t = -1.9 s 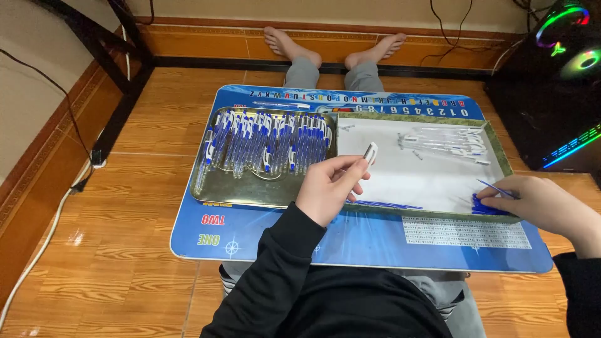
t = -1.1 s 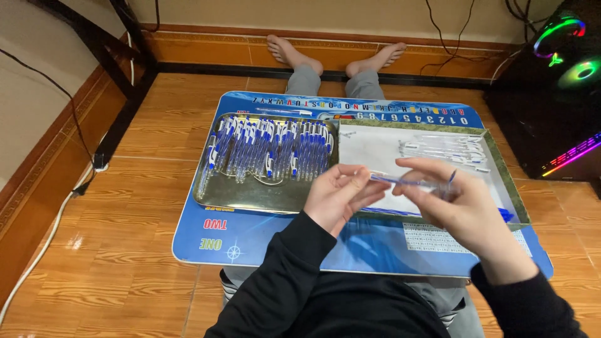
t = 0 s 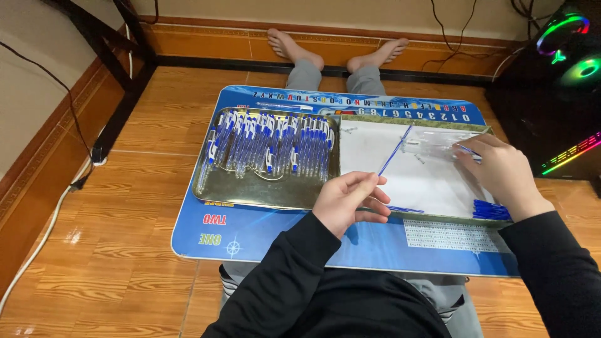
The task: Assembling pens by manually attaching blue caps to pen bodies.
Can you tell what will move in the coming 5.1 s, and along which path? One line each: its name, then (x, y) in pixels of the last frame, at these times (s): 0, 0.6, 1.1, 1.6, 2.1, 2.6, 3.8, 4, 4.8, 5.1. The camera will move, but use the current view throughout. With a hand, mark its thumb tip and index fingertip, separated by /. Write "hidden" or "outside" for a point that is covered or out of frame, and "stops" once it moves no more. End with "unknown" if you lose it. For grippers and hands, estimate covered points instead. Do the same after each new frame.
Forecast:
thin blue ink refill: (468, 151) (448, 138) (390, 115) (374, 136) (373, 135) (397, 140) (370, 182) (375, 178) stops
thin blue ink refill: (395, 151) (391, 156) (408, 176) (404, 172) (399, 170) (365, 158) (371, 203) (375, 203) hidden hidden
left hand: (374, 178)/(383, 182) (383, 184)/(384, 183) (396, 205)/(395, 206) (394, 201)/(393, 204) (392, 197)/(391, 200) (369, 172)/(375, 181) (319, 160)/(330, 157) (251, 142)/(247, 133) (216, 150)/(219, 138) (219, 149)/(217, 135)
right hand: (460, 154)/(461, 146) (429, 136)/(409, 135) (369, 116)/(364, 127) (352, 129)/(349, 142) (350, 130)/(347, 132) (368, 148)/(355, 139) (367, 194)/(365, 196) (371, 186)/(368, 192) (372, 186)/(369, 196) (373, 186)/(369, 197)

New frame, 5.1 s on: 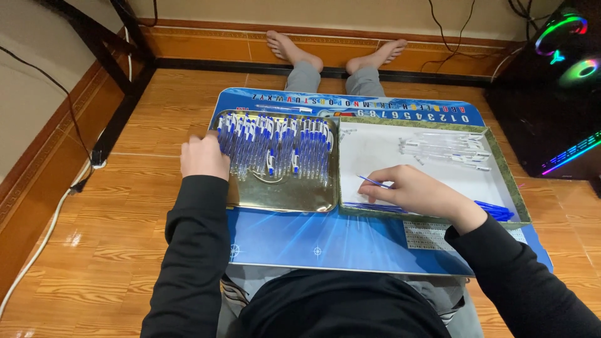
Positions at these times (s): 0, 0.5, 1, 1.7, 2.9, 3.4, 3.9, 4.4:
thin blue ink refill: (377, 182) (376, 182) (384, 151) (397, 176) (418, 153) (485, 177) (490, 196) (433, 205)
clear pen with white clip: hidden hidden (272, 142) (357, 174) (370, 183) (362, 191) (363, 189) (371, 191)
left hand: (218, 152)/(216, 138) (219, 159)/(209, 148) (274, 151)/(273, 140) (347, 162)/(347, 154) (379, 188)/(371, 176) (365, 184)/(370, 179) (364, 186)/(370, 179) (352, 177)/(345, 154)
right hand: (372, 189)/(368, 200) (370, 186)/(370, 199) (380, 155)/(372, 175) (390, 171)/(373, 171) (395, 160)/(382, 153) (470, 186)/(477, 182) (473, 207)/(487, 208) (417, 209)/(393, 199)

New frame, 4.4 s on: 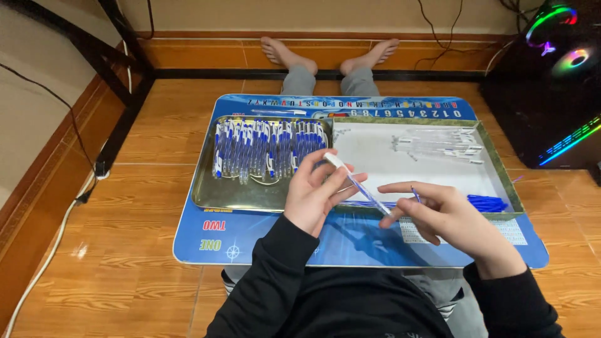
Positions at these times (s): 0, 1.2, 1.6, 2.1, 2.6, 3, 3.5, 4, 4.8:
thin blue ink refill: (417, 196) hidden (414, 148) hidden hidden hidden hidden hidden (350, 145)
clear pen with white clip: (358, 185) (443, 130) hidden hidden hidden hidden hidden hidden hidden
thin blue ink refill: hidden (364, 153) (357, 155) (354, 155) (352, 154) (350, 154) (344, 148) (323, 144) (326, 159)
left hand: (340, 173)/(333, 152) (336, 180)/(347, 178) (330, 178)/(338, 174) (327, 178)/(335, 175) (327, 177)/(336, 179) (324, 176)/(335, 179) (322, 173)/(331, 176) (310, 169)/(320, 170) (325, 169)/(336, 171)
right hand: (403, 201)/(380, 192) (452, 122)/(445, 134) (411, 162)/(417, 161) (370, 130)/(380, 127) (388, 143)/(399, 134) (379, 146)/(392, 140) (339, 117)/(343, 126) (333, 121)/(346, 141) (335, 150)/(325, 149)

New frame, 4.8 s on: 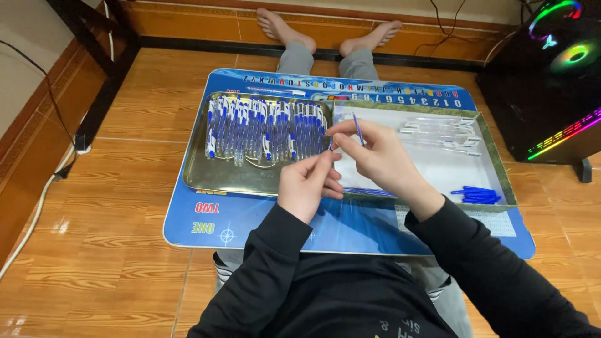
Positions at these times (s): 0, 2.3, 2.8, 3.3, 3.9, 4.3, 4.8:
thin blue ink refill: (358, 131) hidden hidden hidden (408, 117) (413, 123) (406, 121)
left hand: (330, 155)/(340, 158) (342, 334)/(489, 277) outside/(523, 322) outside outside/(478, 274) outside/(509, 279) (474, 312)/(486, 261)

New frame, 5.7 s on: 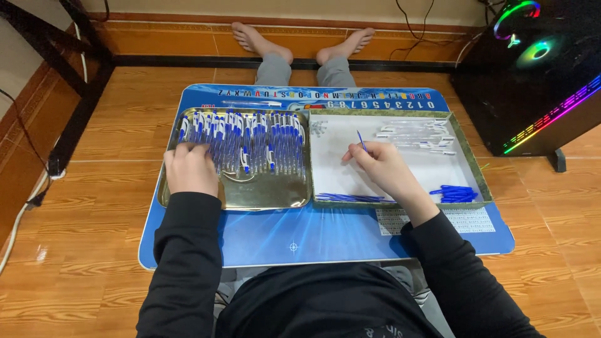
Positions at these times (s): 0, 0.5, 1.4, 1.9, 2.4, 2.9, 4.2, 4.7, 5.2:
thin blue ink refill: (362, 142) (361, 143) (371, 150) (367, 159) (359, 168) (388, 139) (388, 137) hidden hidden
clear pen with white clip: hidden (189, 140) (332, 168) (315, 181) (314, 163) (328, 173) (346, 175) stops
blue pen clicker cap: hidden hidden hidden hidden hidden (327, 136) (364, 149) hidden hidden
left hand: (207, 157)/(207, 147) (185, 152)/(182, 142) (335, 169)/(340, 170) (317, 153)/(316, 143) (312, 150)/(300, 147) (341, 163)/(331, 155) (352, 178)/(348, 175) (343, 177)/(344, 178) (348, 179)/(349, 181)
right hand: (352, 146)/(345, 161) (351, 148)/(345, 162) (345, 156)/(333, 153) (357, 152)/(335, 157) (342, 162)/(322, 162) (390, 128)/(365, 123) (371, 144)/(351, 145) (339, 186)/(338, 179) (325, 194)/(328, 193)

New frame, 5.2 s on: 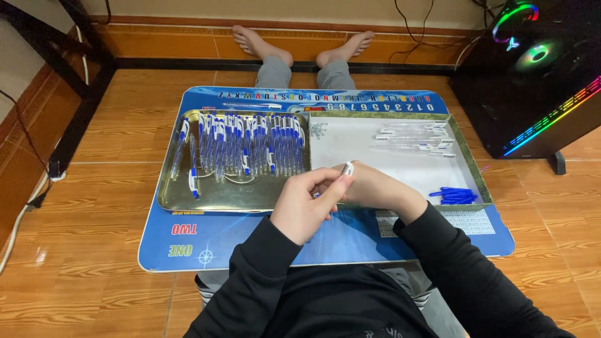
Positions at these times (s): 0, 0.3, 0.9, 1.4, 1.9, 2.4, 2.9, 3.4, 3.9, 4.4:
clear pen with white clip: (342, 178) (342, 179) (341, 180) (341, 180) (330, 203) (330, 204) (330, 206) (330, 207) (330, 207) (337, 193)
left hand: (348, 181)/(349, 183) (348, 183)/(349, 186) (347, 181)/(350, 183) (348, 183)/(351, 182) (345, 180)/(348, 172) (345, 180)/(347, 168) (346, 182)/(349, 172) (346, 184)/(350, 173) (345, 184)/(351, 173) (308, 167)/(305, 154)
right hand: (325, 196)/(329, 195) (323, 195)/(326, 195) (325, 195)/(327, 197) (326, 195)/(326, 197) (327, 195)/(328, 197) (329, 195)/(327, 197) (330, 196)/(328, 197) (333, 197)/(329, 198) (334, 198)/(330, 198) (332, 178)/(322, 181)

